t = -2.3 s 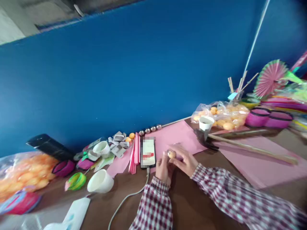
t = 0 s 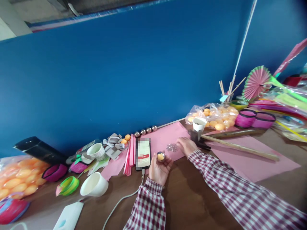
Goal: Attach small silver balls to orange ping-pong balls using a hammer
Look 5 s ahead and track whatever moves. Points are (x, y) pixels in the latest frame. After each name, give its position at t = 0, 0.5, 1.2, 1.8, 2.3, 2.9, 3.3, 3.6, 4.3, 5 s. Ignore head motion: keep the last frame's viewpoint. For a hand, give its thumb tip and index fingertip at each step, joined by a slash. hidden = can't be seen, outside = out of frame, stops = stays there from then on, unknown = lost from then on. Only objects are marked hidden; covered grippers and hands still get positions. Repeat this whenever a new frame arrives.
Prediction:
left hand: (157, 153)/(164, 152) (158, 153)/(165, 150) (159, 154)/(159, 148) stops
right hand: (178, 143)/(177, 144) (178, 143)/(177, 144) (168, 151)/(168, 153) (168, 152)/(168, 153) (167, 153)/(167, 154) (167, 153)/(167, 155) (167, 153)/(167, 154) (167, 153)/(167, 155) (168, 153)/(168, 156) (167, 154)/(165, 148)

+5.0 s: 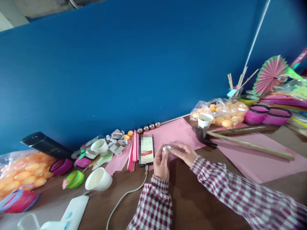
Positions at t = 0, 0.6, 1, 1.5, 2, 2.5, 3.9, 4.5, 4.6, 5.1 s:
orange ping-pong ball with silver studs: (166, 149) (167, 149) (167, 149) (168, 150) (169, 152) (170, 150) (173, 153) (173, 154) (173, 155) (171, 152)
left hand: (166, 151)/(163, 143) (167, 152)/(163, 144) (167, 152)/(163, 144) (166, 152)/(165, 144) (167, 151)/(171, 150) (166, 151)/(170, 149) (165, 151)/(176, 147) (170, 155)/(177, 153) (172, 156)/(178, 154) (169, 153)/(178, 149)
right hand: (172, 150)/(169, 144) (172, 151)/(169, 144) (172, 150)/(169, 145) (171, 152)/(169, 145) (172, 155)/(168, 149) (172, 154)/(168, 144) (171, 159)/(167, 148) (170, 160)/(167, 153) (170, 160)/(167, 153) (173, 155)/(167, 152)

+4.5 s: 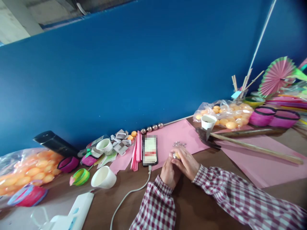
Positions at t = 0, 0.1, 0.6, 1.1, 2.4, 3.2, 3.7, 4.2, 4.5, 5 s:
orange ping-pong ball with silver studs: (176, 155) (176, 155) (175, 153) (165, 153) (168, 150) stops
left hand: (174, 155)/(180, 154) (175, 156)/(181, 155) (172, 154)/(181, 150) (161, 151)/(170, 150) (164, 151)/(166, 146) (170, 152)/(167, 145) stops
right hand: (173, 160)/(171, 153) (173, 160)/(170, 154) (176, 156)/(170, 153) (187, 141)/(182, 134) (178, 147)/(177, 149) (176, 149)/(176, 151) (176, 149)/(175, 153) stops

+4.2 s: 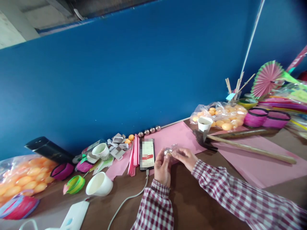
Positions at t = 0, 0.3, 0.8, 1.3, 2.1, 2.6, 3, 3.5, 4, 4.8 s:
right hand: (173, 153)/(172, 156) (173, 153)/(171, 156) (173, 154)/(174, 156) (173, 155)/(170, 149) (173, 154)/(171, 150) (173, 158)/(169, 150) (173, 158)/(168, 148) (183, 146)/(179, 146) (183, 146)/(183, 148) (174, 152)/(174, 154)

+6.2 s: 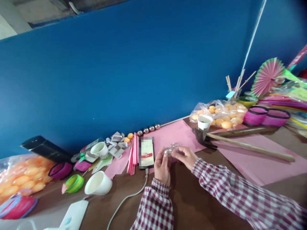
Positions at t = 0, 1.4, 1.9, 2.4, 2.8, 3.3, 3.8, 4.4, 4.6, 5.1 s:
right hand: (172, 153)/(173, 156) (171, 154)/(173, 156) (172, 154)/(172, 150) (172, 155)/(169, 149) (172, 154)/(169, 149) (172, 155)/(170, 150) (174, 157)/(169, 149) (172, 158)/(169, 145) stops

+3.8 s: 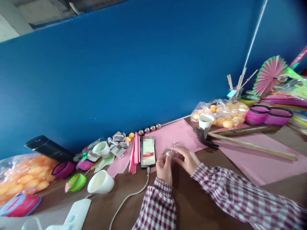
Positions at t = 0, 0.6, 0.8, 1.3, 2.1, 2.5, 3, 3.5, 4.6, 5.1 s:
orange ping-pong ball with silver studs: (170, 153) (171, 152) (172, 152) (172, 152) (172, 153) (173, 153) (182, 148) (184, 151) (174, 154) (166, 152)
left hand: (169, 154)/(167, 147) (168, 153)/(166, 148) (168, 153)/(167, 151) (168, 154)/(169, 151) (169, 155)/(169, 151) (170, 155)/(170, 151) (163, 152)/(169, 150) (168, 153)/(173, 153) (178, 158)/(174, 149) (166, 154)/(162, 148)
right hand: (175, 157)/(170, 149) (173, 157)/(170, 145) (173, 157)/(170, 146) (175, 157)/(170, 145) (176, 158)/(170, 144) (175, 157)/(170, 149) (178, 150)/(177, 146) (178, 147)/(180, 154) (179, 149)/(173, 142) (224, 145)/(220, 135)

